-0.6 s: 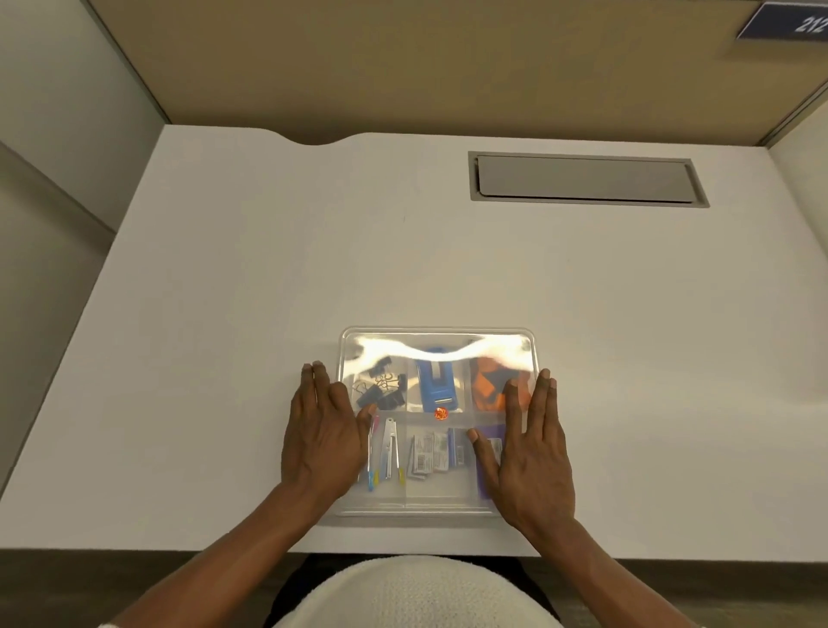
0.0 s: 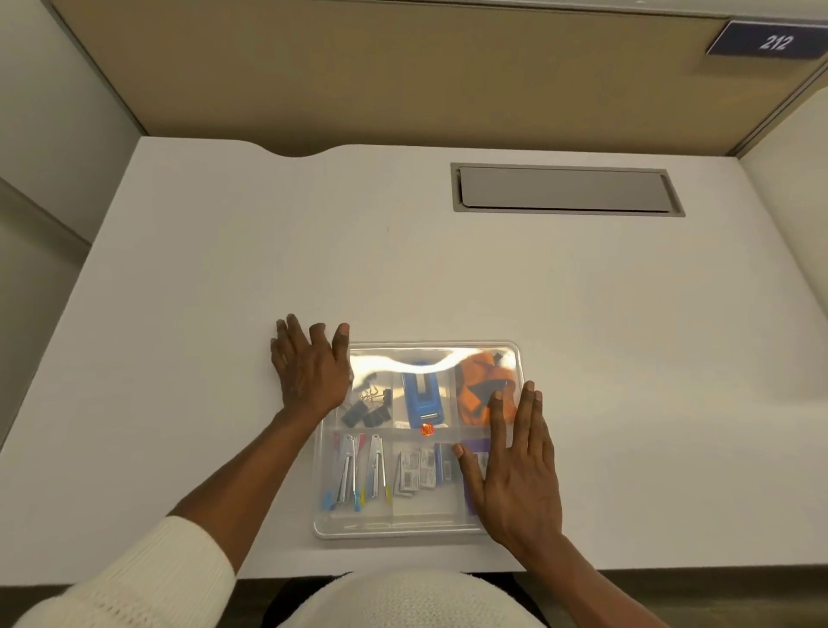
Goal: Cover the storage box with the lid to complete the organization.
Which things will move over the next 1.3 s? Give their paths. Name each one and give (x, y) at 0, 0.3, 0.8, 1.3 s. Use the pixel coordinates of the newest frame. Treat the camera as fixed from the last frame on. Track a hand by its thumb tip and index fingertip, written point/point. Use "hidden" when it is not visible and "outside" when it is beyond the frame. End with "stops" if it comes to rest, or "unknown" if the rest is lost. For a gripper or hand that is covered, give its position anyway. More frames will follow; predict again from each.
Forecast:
left hand: (341, 329)/(321, 329) (341, 329)/(325, 326) (385, 383)/(347, 338) (398, 400)/(351, 344)
right hand: (464, 447)/(505, 395) (461, 446)/(503, 393) (457, 437)/(502, 384) (450, 434)/(496, 381)

